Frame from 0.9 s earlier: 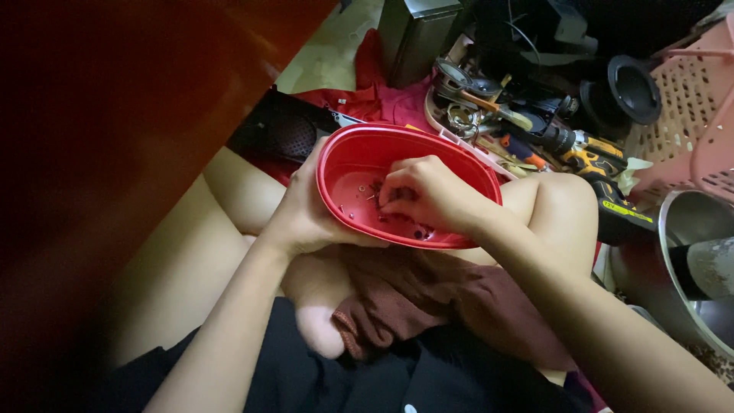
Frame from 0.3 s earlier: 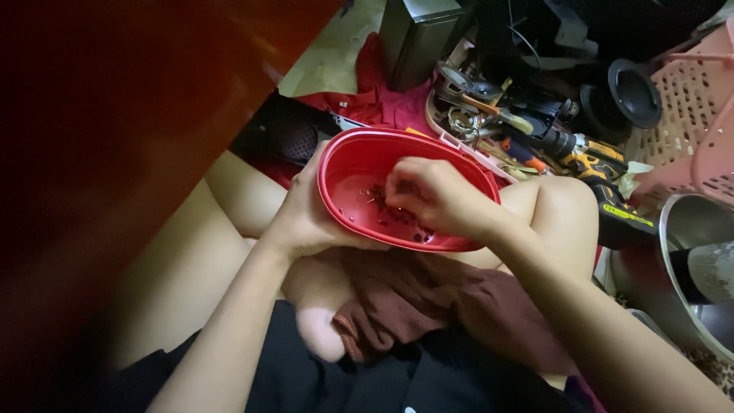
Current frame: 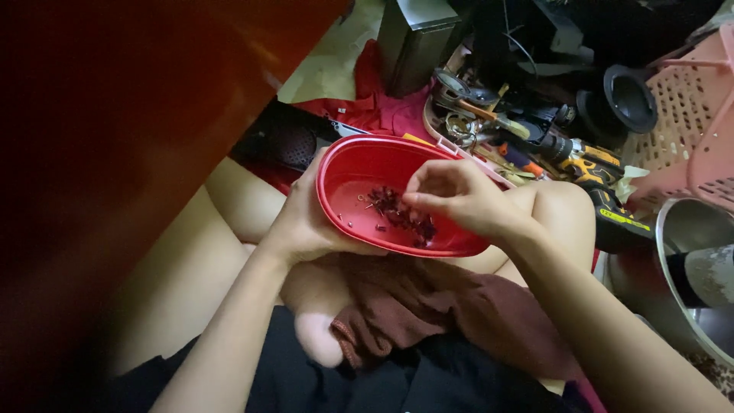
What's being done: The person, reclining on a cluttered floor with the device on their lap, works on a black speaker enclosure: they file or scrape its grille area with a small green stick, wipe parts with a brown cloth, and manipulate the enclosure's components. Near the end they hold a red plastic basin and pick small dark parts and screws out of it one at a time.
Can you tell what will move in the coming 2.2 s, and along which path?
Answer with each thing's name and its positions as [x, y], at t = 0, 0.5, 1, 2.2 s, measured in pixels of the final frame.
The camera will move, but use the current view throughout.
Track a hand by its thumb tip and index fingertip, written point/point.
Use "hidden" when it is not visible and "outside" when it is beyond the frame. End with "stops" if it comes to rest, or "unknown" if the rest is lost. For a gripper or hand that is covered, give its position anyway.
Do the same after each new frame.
red oval plastic basin: [404, 197] [402, 194] [411, 202] [398, 178]
left hand: [386, 248]/[364, 154] [389, 243]/[366, 150] [386, 256]/[364, 167] [386, 238]/[345, 146]
right hand: [408, 203]/[407, 193] [426, 163]/[408, 168] [415, 152]/[416, 143] [442, 175]/[430, 178]

